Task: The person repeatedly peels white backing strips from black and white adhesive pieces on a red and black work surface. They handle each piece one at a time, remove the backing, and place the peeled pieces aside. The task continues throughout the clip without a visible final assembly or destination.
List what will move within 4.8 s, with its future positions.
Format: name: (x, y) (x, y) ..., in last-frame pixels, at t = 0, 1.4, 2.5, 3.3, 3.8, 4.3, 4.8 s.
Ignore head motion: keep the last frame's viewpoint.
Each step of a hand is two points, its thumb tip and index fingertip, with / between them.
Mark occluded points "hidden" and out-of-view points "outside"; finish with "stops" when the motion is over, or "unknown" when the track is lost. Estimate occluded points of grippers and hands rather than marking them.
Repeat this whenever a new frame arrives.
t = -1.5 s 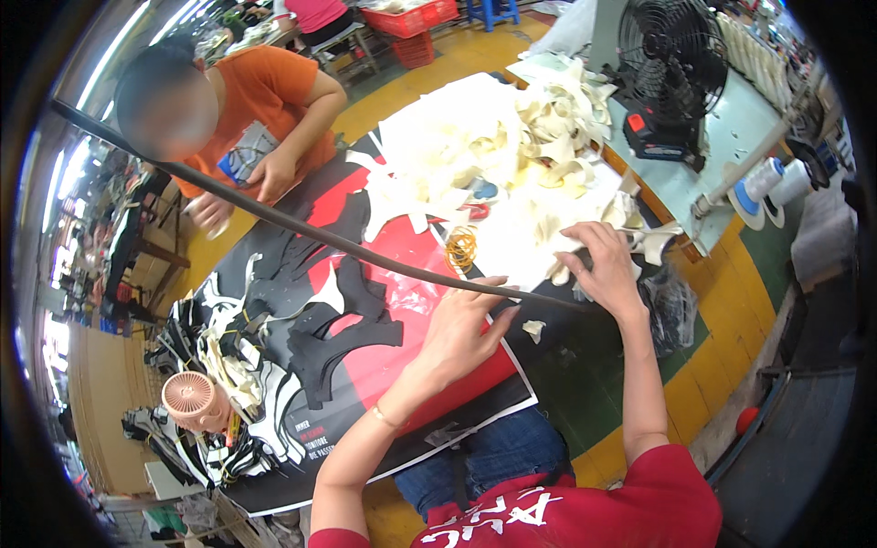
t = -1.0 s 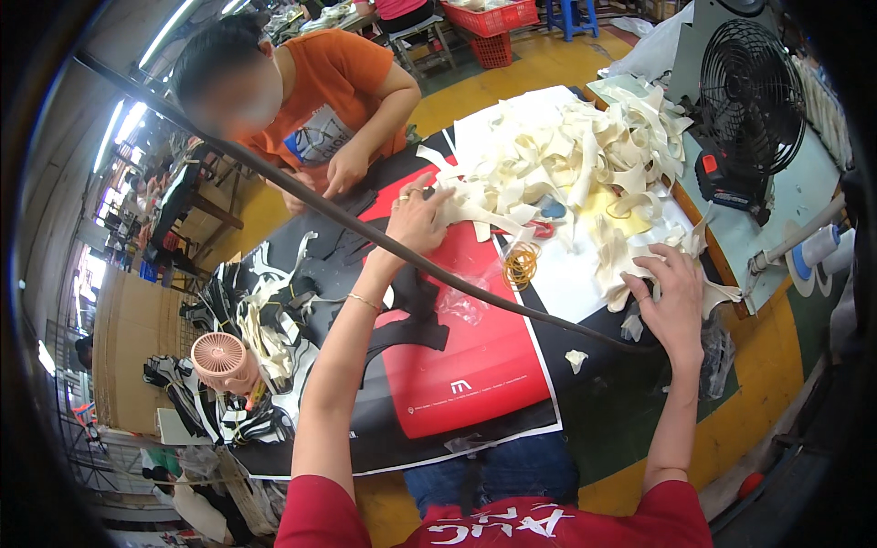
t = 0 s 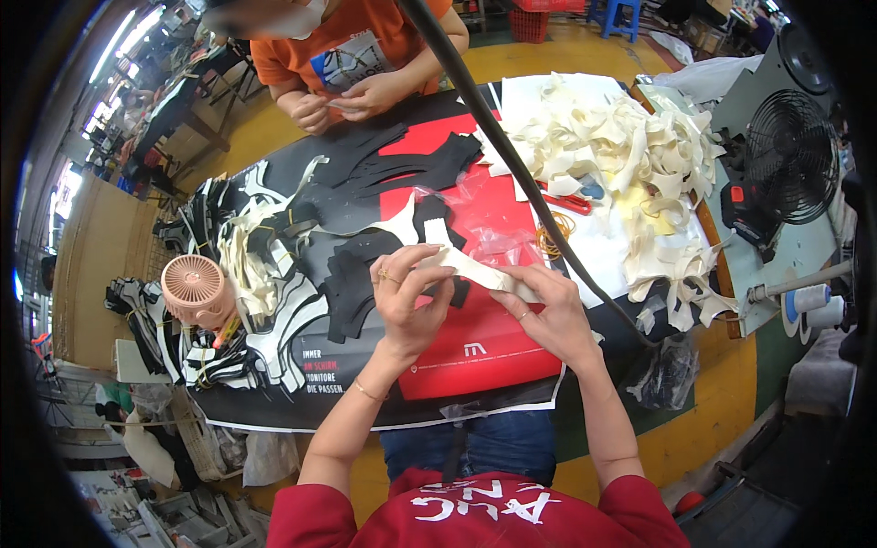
cream Y-shaped piece: (459, 263) (536, 235) stops
white Y-shaped adhesive piece: hidden hidden hidden (481, 227) (462, 331) (489, 320) (500, 327)
left hand: (447, 275)/(447, 271) (507, 227)/(518, 197) (515, 181)/(514, 177) (445, 177)/(452, 190) (474, 355)/(466, 322) (416, 373)/(428, 351) (415, 362)/(419, 334)
right hand: (500, 301)/(506, 271) (561, 119)/(553, 125) (626, 125)/(636, 114) (505, 306)/(543, 224) (481, 330)/(474, 310) (517, 314)/(517, 292) (519, 329)/(520, 300)

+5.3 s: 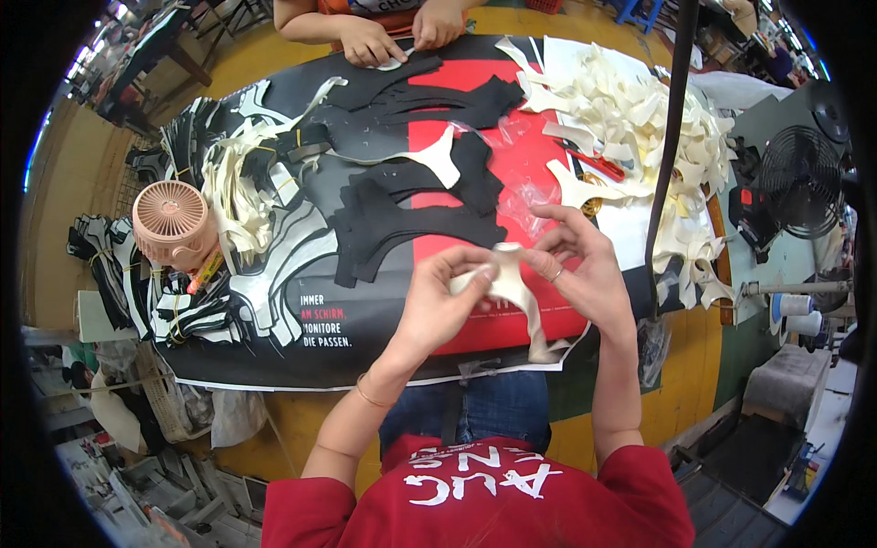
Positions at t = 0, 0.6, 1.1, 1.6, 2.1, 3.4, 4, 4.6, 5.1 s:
white Y-shaped adhesive piece: (508, 281) (505, 272) (511, 279) (694, 357) (583, 359) (524, 301) (480, 297) (478, 296) (476, 289)
black Y-shaped fabric piece: (381, 222) (381, 222) (381, 222) (381, 222) (382, 230) (456, 288) (452, 280) stops
left hand: (495, 272)/(497, 261) (492, 281)/(491, 261) (501, 291)/(501, 270) (530, 162)/(529, 169) (435, 236)/(430, 205) (456, 332)/(449, 307) (448, 345)/(444, 317) (456, 345)/(452, 318) (452, 347)/(453, 319)
right hand: (524, 257)/(532, 212) (507, 282)/(506, 275) (516, 280)/(513, 282) (725, 387)/(707, 375) (598, 354)/(582, 352) (534, 290)/(536, 280) (475, 296)/(474, 284) (474, 295)/(471, 281) (484, 282)/(492, 259)

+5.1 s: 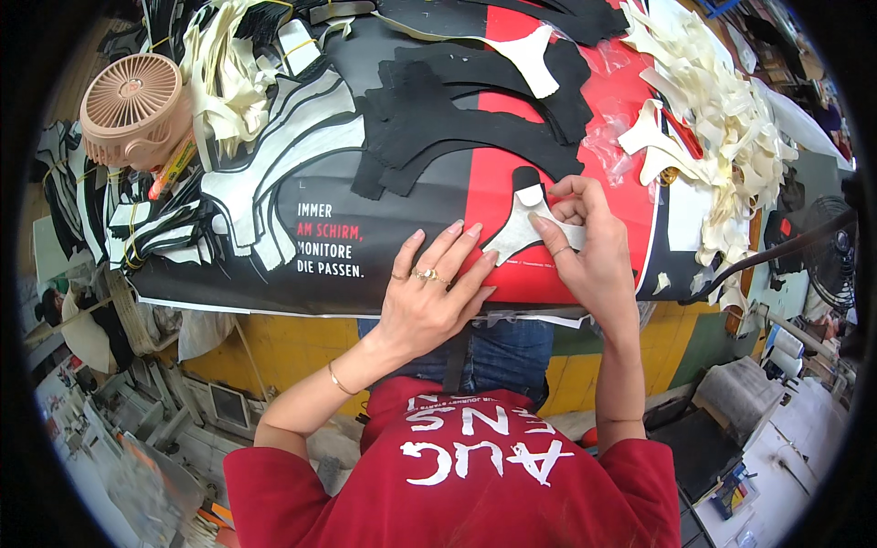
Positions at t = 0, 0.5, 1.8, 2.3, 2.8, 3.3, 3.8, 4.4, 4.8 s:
white Y-shaped adhesive piece: (526, 226) (524, 227) (495, 243) (434, 252) (430, 256) (442, 249) (324, 256) (229, 194) (227, 198)
black Y-shaped fabric piece: (525, 219) (524, 222) (500, 242) (439, 252) (435, 256) (442, 249) (323, 258) (229, 194) (227, 198)
black Y-shaped fabric piece: (428, 129) (428, 129) (428, 129) (428, 129) (428, 129) (428, 129) (428, 129) (433, 122) (570, 241)
left hand: (479, 287)/(491, 256) (478, 287)/(485, 256) (462, 280)/(502, 243) (519, 303)/(521, 224) (519, 303)/(532, 232) (527, 298)/(530, 228) (384, 272)/(348, 234) (338, 195)/(306, 151) (353, 226)/(339, 193)
right hand: (540, 221)/(556, 197) (538, 223)/(550, 211) (563, 253)/(574, 239) (538, 243)/(552, 217) (576, 242)/(594, 220) (590, 240)/(612, 218) (598, 229)/(607, 217) (429, 122)/(444, 104) (566, 228)/(576, 205)

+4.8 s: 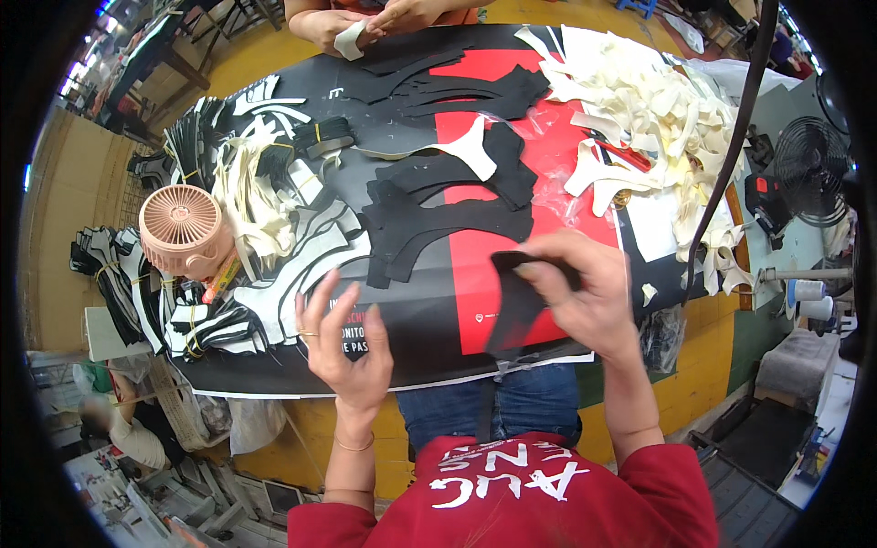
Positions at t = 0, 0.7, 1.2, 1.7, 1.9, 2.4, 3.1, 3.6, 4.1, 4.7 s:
white Y-shaped adhesive piece: (589, 169) (581, 171) (583, 166) (581, 169) (597, 139) (755, 180) (611, 242) (545, 307) (507, 279) (507, 280)
cream Y-shaped backing: hidden hidden hidden hidden (577, 140) (569, 120) (560, 126) stops
black Y-shaped fabric piece: (521, 281) (501, 271) stops
left hand: (371, 309)/(355, 286) (501, 332)/(499, 297) (566, 152)/(557, 148) (566, 154)/(558, 157) (557, 132)/(547, 136) (539, 111)/(538, 110) (629, 261)/(613, 201) (518, 320)/(511, 281) (480, 336)/(473, 312) (489, 341)/(482, 307)
right hand: (518, 273)/(519, 254) (590, 150)/(597, 137) (591, 159)/(590, 148) (596, 165)/(594, 152) (634, 153)/(640, 137) (797, 206)/(791, 184) (623, 207)/(623, 192) (531, 322)/(522, 287) (505, 276)/(507, 273) (505, 277)/(508, 269)

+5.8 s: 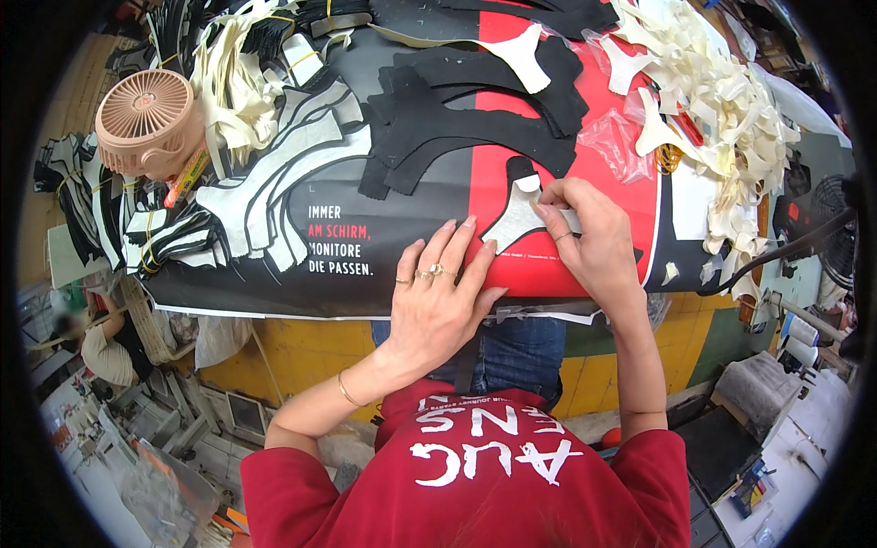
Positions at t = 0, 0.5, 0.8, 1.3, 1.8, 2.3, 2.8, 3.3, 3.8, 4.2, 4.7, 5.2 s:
white Y-shaped adhesive piece: (522, 215) (521, 207) (500, 238) (502, 240) (462, 239) (457, 236) (468, 229) (381, 227) (241, 193) (262, 192) (259, 187) (251, 189)
black Y-shaped fabric piece: (521, 210) (521, 206) (500, 238) (503, 240) (463, 238) (459, 236) (469, 228) (386, 221) (243, 190) (263, 191) (259, 186) (250, 190)
left hand: (490, 289)/(494, 243) (513, 223)/(515, 167) (487, 258)/(486, 197) (485, 263)/(501, 205) (503, 316)/(521, 243) (500, 314)/(517, 242) (520, 299)/(529, 233) (419, 242)/(421, 204) (300, 173)/(250, 149) (282, 175)/(258, 158) (281, 170)/(267, 162) (269, 193)/(260, 175)
right hand: (543, 206)/(549, 196) (545, 212)/(545, 197) (575, 243)/(585, 229) (566, 239)/(584, 222) (599, 246)/(610, 234) (600, 243)/(610, 238) (543, 268)/(570, 215) (545, 259)/(556, 207) (522, 222)/(534, 180) (511, 219)/(520, 182) (507, 215)/(514, 178) (502, 237)/(513, 200)

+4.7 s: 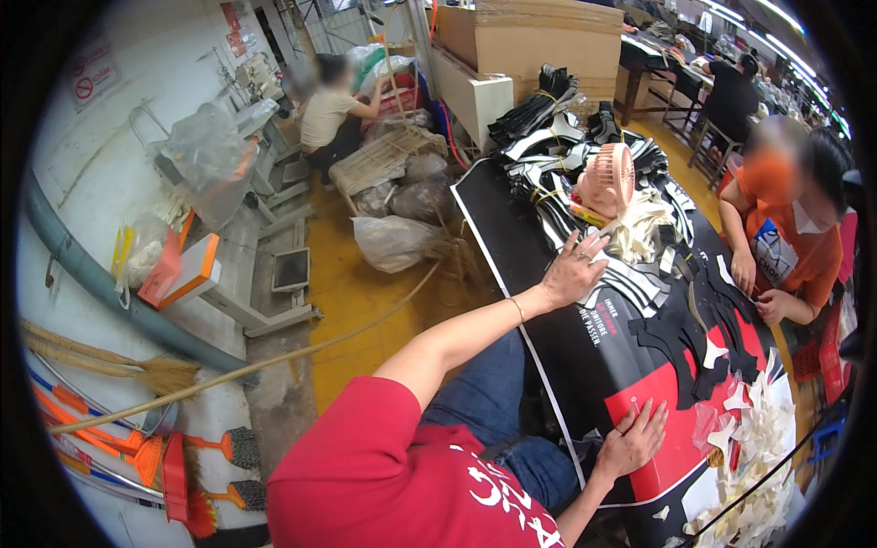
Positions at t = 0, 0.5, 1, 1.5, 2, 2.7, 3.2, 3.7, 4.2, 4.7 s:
cream Y-shaped piece: (722, 438) (722, 438) (722, 438) (722, 438) (722, 438) (716, 442) (736, 441) (723, 431) (729, 456) (704, 448)
black Y-shaped fabric piece: (667, 333) (667, 333) (667, 333) (672, 330) (655, 410) (644, 381) stops
left hand: (600, 273)/(603, 263) (587, 270)/(597, 261) (603, 278)/(607, 264) (600, 278)/(607, 263) (614, 395)/(639, 376) (591, 407)/(623, 377) (607, 400)/(632, 378) (728, 419)/(732, 409) (736, 413)/(752, 392) (701, 433)/(698, 436)
right hand: (634, 409)/(652, 400) (624, 412)/(645, 405) (679, 350)/(693, 349) (672, 348)/(680, 339) (659, 411)/(675, 400) (723, 441)/(731, 445) (735, 449)/(741, 453) (726, 435)/(714, 445) (731, 459)/(715, 468) (695, 449)/(692, 445)

